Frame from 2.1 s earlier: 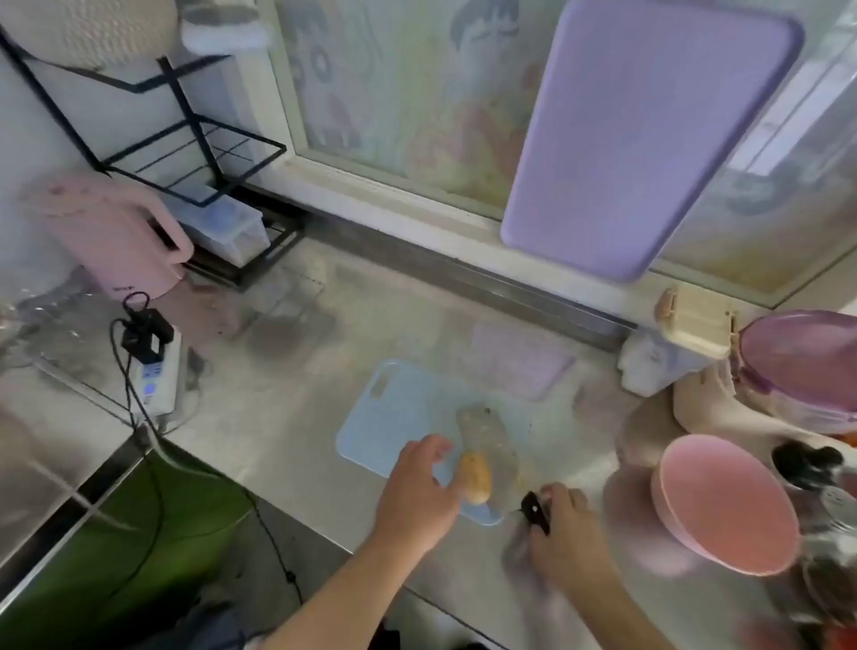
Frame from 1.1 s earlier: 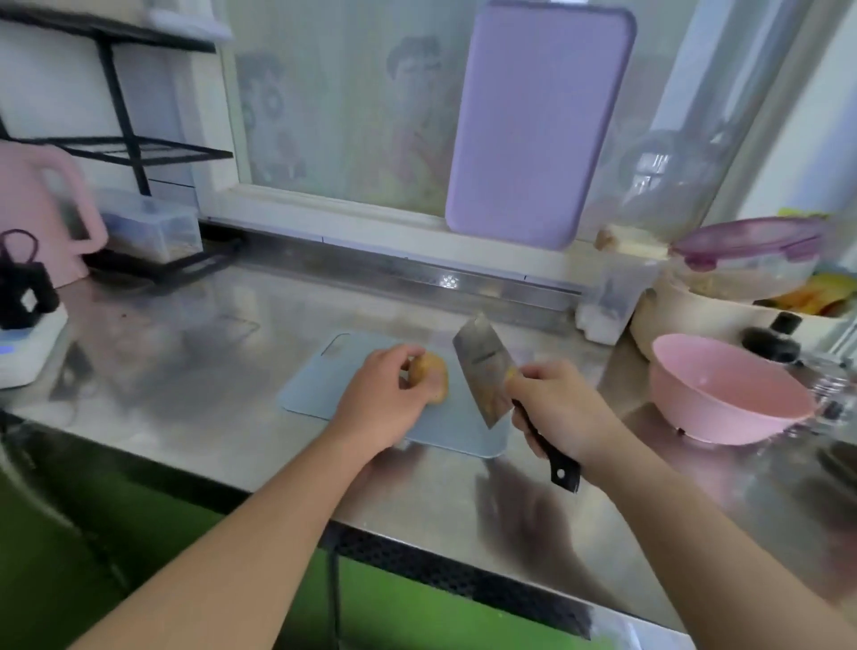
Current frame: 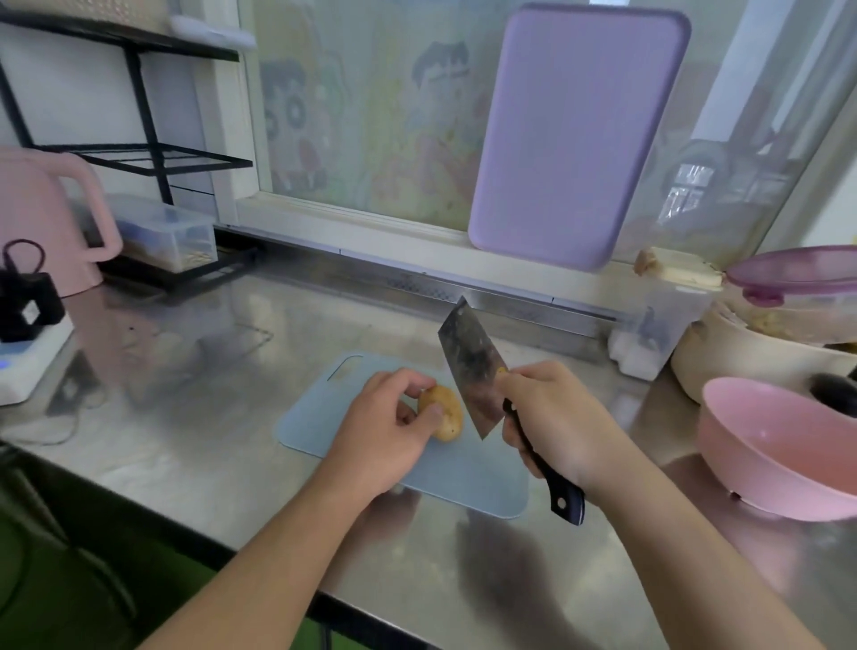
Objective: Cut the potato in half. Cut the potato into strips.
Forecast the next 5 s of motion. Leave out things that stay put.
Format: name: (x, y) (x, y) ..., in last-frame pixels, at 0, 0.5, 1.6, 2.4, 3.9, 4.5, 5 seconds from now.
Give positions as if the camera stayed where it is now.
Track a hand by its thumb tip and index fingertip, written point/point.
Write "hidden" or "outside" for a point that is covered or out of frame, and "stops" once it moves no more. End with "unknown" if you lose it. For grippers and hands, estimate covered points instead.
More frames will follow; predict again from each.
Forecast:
cleaver with black handle: (486, 382) (472, 393) (440, 372) (488, 368) (524, 384) (500, 392) (506, 396)
yellow potato: (441, 411) (438, 414) (429, 399) (474, 418) (461, 395) (458, 408) (467, 422)
potato half: hidden hidden hidden (427, 405) (375, 401) stops
left hand: (438, 404)/(438, 389) (438, 403)/(434, 394) (427, 408)/(428, 392) (425, 395)/(427, 383) (468, 391)/(445, 407) (451, 398)/(449, 382) (469, 419)/(462, 388)
right hand: (506, 395)/(516, 415) (495, 409)/(507, 433) (436, 415)/(458, 426) (509, 370)/(502, 394) (542, 411)/(544, 428) (517, 410)/(529, 431) (525, 402)/(529, 427)

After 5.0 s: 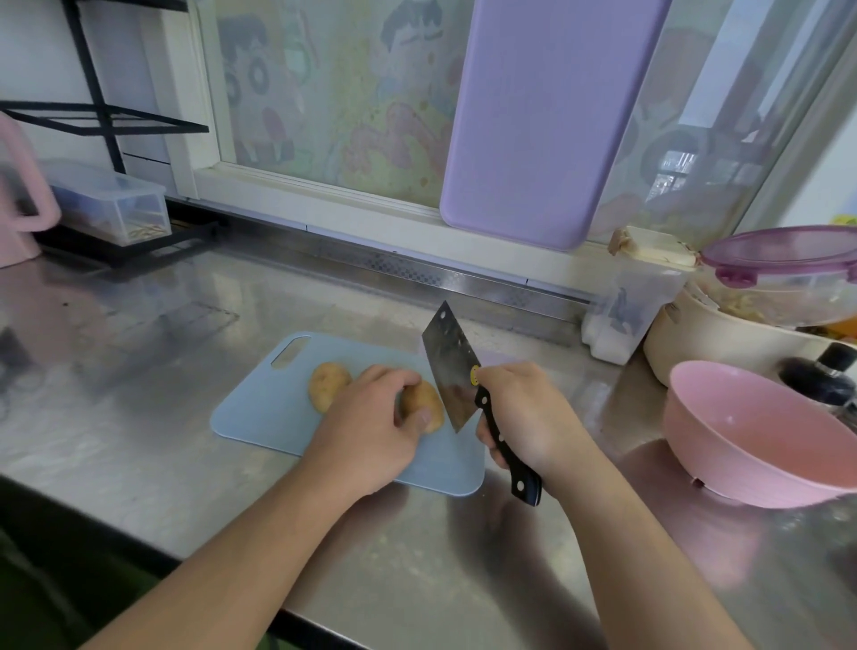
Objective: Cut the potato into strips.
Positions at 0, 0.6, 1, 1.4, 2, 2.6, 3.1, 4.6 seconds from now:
cleaver with black handle: (462, 378) (454, 385) (466, 389) (460, 389) (457, 393) (445, 391) stops
right hand: (482, 385)/(484, 411) (475, 381)/(475, 428) (492, 390)/(489, 413) (489, 389)/(481, 420) (479, 388)/(477, 425) (473, 397)/(461, 428) (468, 395)/(459, 429) (481, 396)/(474, 430)

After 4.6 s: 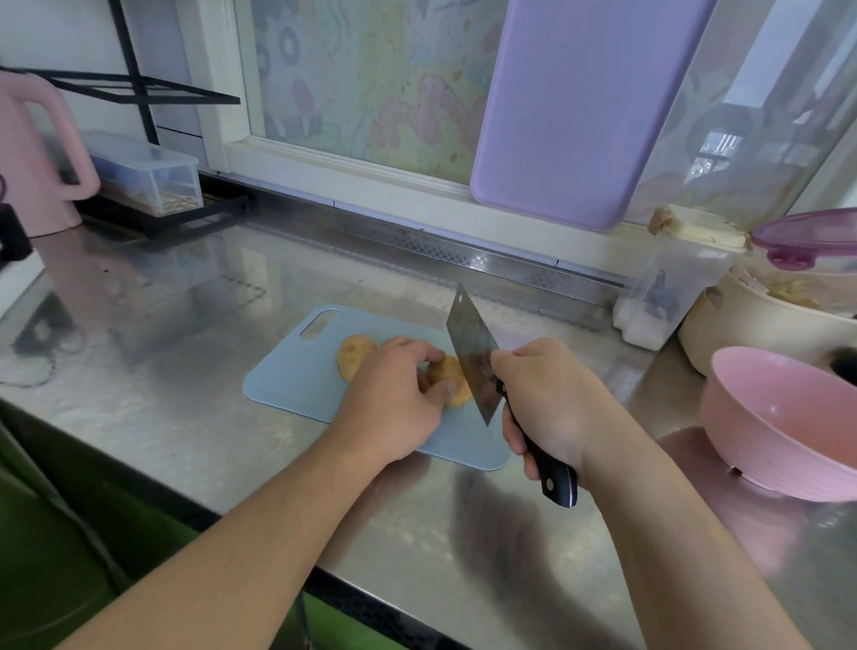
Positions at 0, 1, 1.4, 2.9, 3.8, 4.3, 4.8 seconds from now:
cleaver with black handle: (481, 365) (481, 353) (479, 354) (465, 361) (464, 357) (464, 367) (457, 359)
right hand: (514, 371)/(507, 405) (502, 355)/(512, 413) (503, 353)/(502, 397) (488, 363)/(477, 399) (490, 359)/(475, 388) (482, 364)/(488, 396) (474, 365)/(469, 391)

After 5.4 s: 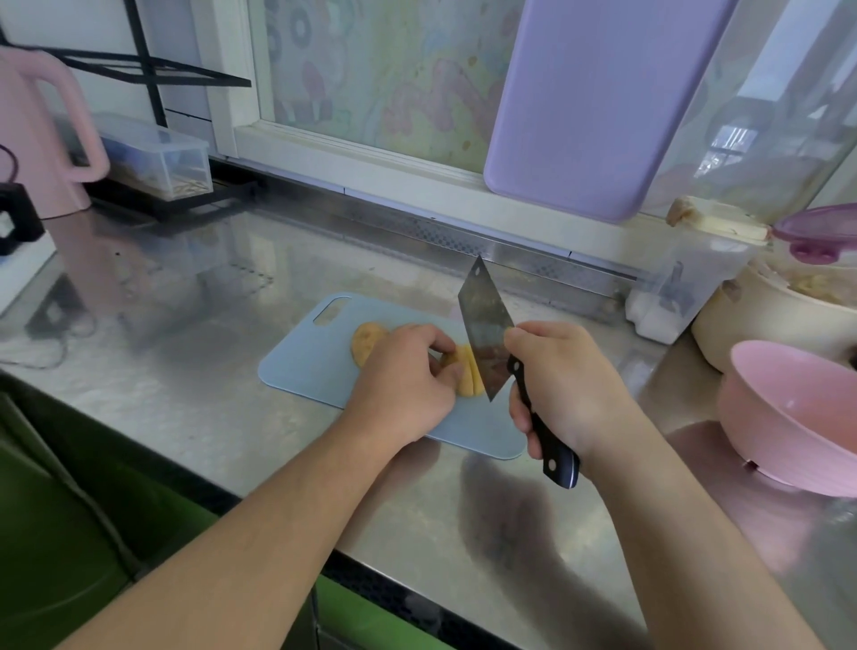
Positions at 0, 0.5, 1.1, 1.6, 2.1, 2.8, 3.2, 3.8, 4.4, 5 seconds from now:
cleaver with black handle: (493, 340) (480, 343) (476, 355) (463, 340) (476, 336) (471, 348) (461, 344) (458, 345) (471, 344) (463, 345)
left hand: (456, 360)/(456, 344) (455, 360)/(452, 349) (453, 359)/(454, 354) (451, 358)/(455, 352) (448, 357)/(449, 351) (445, 357)/(449, 354) (442, 359)/(449, 358) stops
right hand: (521, 346)/(516, 369) (511, 351)/(495, 377) (499, 361)/(501, 394) (481, 356)/(477, 379) (511, 349)/(501, 380) (503, 358)/(493, 392) (479, 350)/(480, 379) (476, 369)/(473, 401) (505, 364)/(487, 391) (481, 355)/(478, 385)

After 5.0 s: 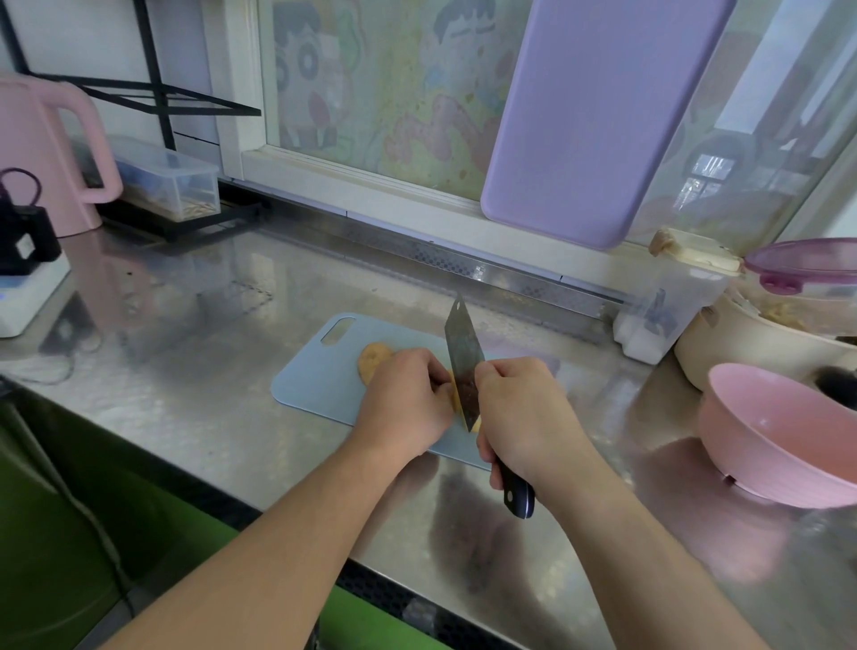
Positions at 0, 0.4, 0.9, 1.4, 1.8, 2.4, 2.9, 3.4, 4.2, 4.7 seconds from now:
cleaver with black handle: (467, 367) (463, 366) (471, 370) (466, 368) (464, 367) (455, 356) (465, 379) (497, 346) (517, 362) (523, 359)
left hand: (443, 382)/(449, 382) (439, 380)/(448, 382) (440, 382)/(449, 383) (439, 383)/(450, 385) (439, 382)/(450, 387) (440, 384)/(449, 388) (443, 384)/(450, 385) (443, 382)/(449, 372) (487, 425)/(473, 369) (490, 423)/(467, 368)
right hand: (483, 376)/(481, 405) (492, 385)/(479, 410) (502, 385)/(494, 413) (498, 385)/(479, 411) (478, 375)/(477, 406) (464, 383)/(461, 404) (488, 400)/(479, 434) (512, 341)/(531, 394) (533, 363)/(550, 410) (536, 359)/(549, 405)

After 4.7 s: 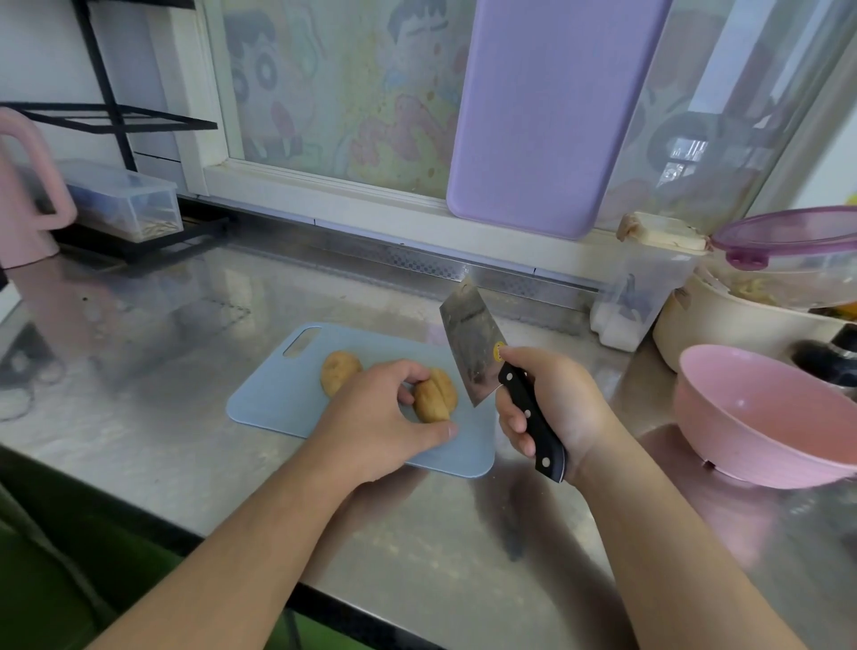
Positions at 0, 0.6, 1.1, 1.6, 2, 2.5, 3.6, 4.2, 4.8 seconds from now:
cleaver with black handle: (483, 357) (486, 349) (482, 347) (472, 351) (454, 367) (433, 368) (429, 370) (419, 371) (417, 368)
yellow potato: (434, 397) (418, 410) (410, 405) (400, 397) (408, 396) (411, 406) stops
left hand: (456, 425)/(431, 370) (407, 419)/(425, 397) (428, 369)/(404, 366) (418, 414)/(407, 380) (428, 419)/(415, 368) (404, 398)/(406, 394) (402, 393)/(403, 405) stops
right hand: (498, 355)/(512, 402) (502, 350)/(518, 398) (499, 350)/(516, 397) (492, 356)/(506, 400) (473, 370)/(481, 414) (456, 373)/(449, 412) (457, 374)/(449, 415) (449, 384)/(452, 419) (448, 375)/(440, 410)

